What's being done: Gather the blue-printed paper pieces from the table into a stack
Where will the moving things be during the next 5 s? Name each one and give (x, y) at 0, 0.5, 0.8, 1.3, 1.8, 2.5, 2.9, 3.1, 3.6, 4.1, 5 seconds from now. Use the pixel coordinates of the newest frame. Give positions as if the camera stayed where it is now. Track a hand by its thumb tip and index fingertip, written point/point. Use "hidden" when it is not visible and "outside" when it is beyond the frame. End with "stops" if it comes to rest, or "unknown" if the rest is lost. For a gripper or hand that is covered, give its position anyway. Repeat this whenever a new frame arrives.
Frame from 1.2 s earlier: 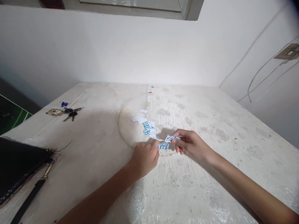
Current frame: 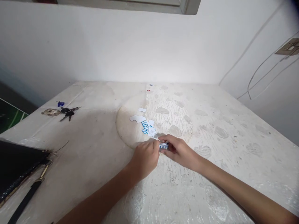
white-backed paper piece with blue print: (151, 131) (151, 132) (153, 135) (157, 137) (169, 140) (162, 147) (165, 145) hidden hidden hidden hidden
right hand: (164, 149)/(159, 141) (153, 138)/(146, 129) (155, 140)/(150, 134) (161, 137)/(155, 134) (174, 143)/(172, 142) (166, 150)/(166, 153) (173, 145)/(167, 145) (165, 148)/(165, 151) (166, 147)/(162, 147) (169, 148)/(164, 148) (154, 122)/(149, 123)

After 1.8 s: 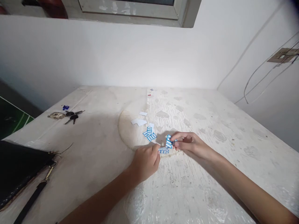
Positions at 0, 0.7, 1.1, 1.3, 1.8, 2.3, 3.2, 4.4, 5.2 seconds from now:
white-backed paper piece with blue print: (169, 142) (162, 149) (165, 147) hidden hidden hidden hidden hidden hidden
right hand: (174, 145)/(172, 144) (166, 152)/(166, 155) (172, 147)/(167, 147) (165, 150)/(166, 153) (166, 149)/(163, 149) (169, 150)/(165, 150) (155, 125)/(150, 126) (141, 128)/(135, 126) (139, 126)/(137, 128)

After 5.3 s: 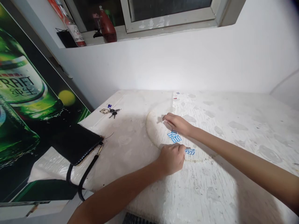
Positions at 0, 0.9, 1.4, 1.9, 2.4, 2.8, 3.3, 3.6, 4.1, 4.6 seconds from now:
bunch of white-backed paper pieces: (164, 119) (210, 141) (211, 143) (204, 142) (190, 148) hidden hidden hidden hidden hidden
right hand: (166, 121)/(163, 123) (206, 143)/(204, 141) (218, 136)/(206, 141) (203, 143)/(204, 144) (198, 153)/(189, 151) (198, 156)/(187, 154) (196, 157)/(191, 154) (195, 157)/(189, 154) (192, 154)/(188, 154) (189, 153)/(186, 149)

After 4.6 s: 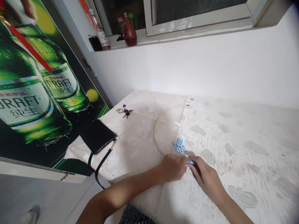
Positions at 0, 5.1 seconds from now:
right hand: (190, 165)/(188, 161) (189, 159)/(188, 159)

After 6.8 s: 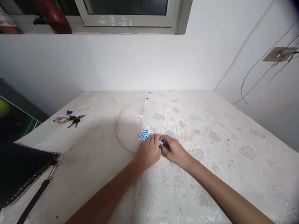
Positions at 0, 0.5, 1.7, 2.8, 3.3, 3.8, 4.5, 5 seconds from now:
blue-striped paper piece: (145, 133) (145, 133) (145, 131) (158, 143) (158, 143) (163, 143) hidden hidden
left hand: (157, 147)/(162, 140) (157, 146)/(160, 142) (157, 148)/(158, 144) (157, 147)/(160, 144) (156, 145)/(161, 143) (155, 147)/(161, 142) (153, 150)/(160, 148) (152, 152)/(159, 149)
right hand: (165, 146)/(157, 141) (164, 146)/(160, 144) (147, 135)/(143, 135) (165, 146)/(160, 147) (167, 147)/(160, 148) (166, 143)/(162, 143) (164, 142)/(165, 134) (135, 118)/(136, 114)

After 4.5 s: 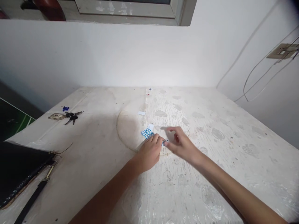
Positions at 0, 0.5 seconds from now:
right hand: (168, 140)/(169, 131) (137, 115)/(137, 111)

